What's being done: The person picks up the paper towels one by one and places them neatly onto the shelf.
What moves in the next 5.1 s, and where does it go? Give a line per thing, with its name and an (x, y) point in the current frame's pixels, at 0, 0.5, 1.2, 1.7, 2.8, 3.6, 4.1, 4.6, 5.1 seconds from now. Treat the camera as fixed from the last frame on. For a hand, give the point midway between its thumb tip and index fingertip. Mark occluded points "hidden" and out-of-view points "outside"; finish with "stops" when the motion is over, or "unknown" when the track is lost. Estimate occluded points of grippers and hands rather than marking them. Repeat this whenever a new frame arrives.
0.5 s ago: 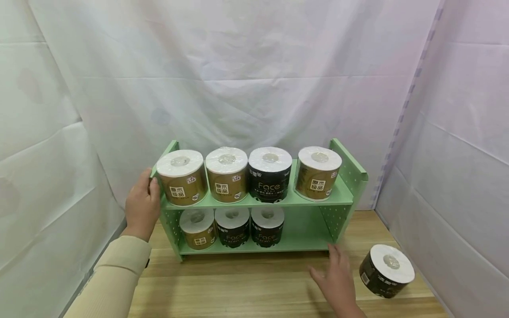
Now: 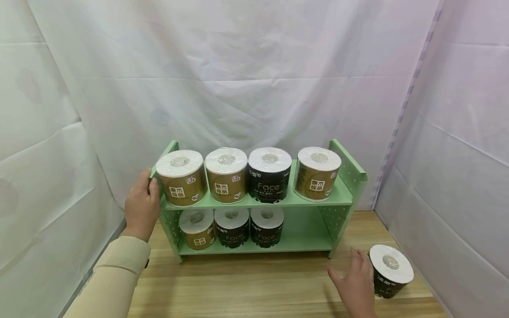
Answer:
right hand: (342, 261) (367, 264) (388, 269) (395, 271) (398, 273) (396, 270) (393, 270) stops

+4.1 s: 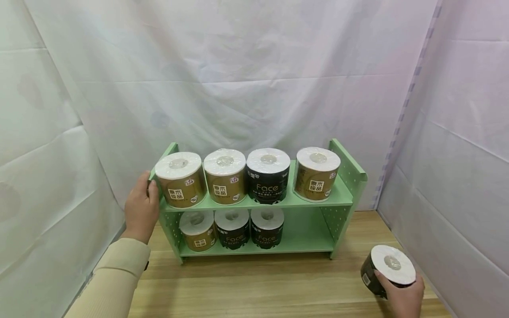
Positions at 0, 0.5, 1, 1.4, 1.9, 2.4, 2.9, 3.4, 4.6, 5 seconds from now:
black-wrapped toilet paper roll: (387, 271) (387, 272) (385, 273) (382, 273) (379, 275) (373, 274) (367, 271) (358, 269) (338, 257) (333, 252)
right hand: (396, 271) (396, 272) (394, 274) (392, 275) (387, 277) (382, 273) (375, 272) (365, 270) (344, 258) (338, 251)

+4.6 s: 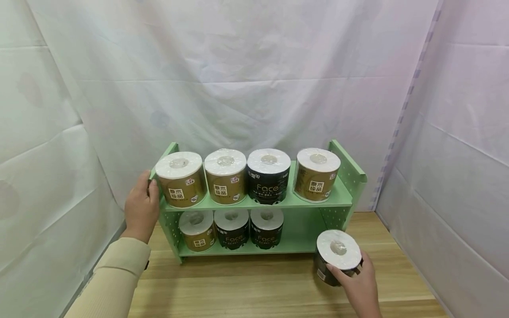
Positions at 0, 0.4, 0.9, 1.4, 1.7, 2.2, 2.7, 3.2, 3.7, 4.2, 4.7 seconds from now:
black-wrapped toilet paper roll: (337, 258) (332, 252) (328, 247) (323, 241) (320, 239) (315, 236) (312, 232) stops
right hand: (343, 258) (337, 252) (332, 246) (327, 241) (322, 238) (319, 234) (317, 229) (316, 228) (313, 225) stops

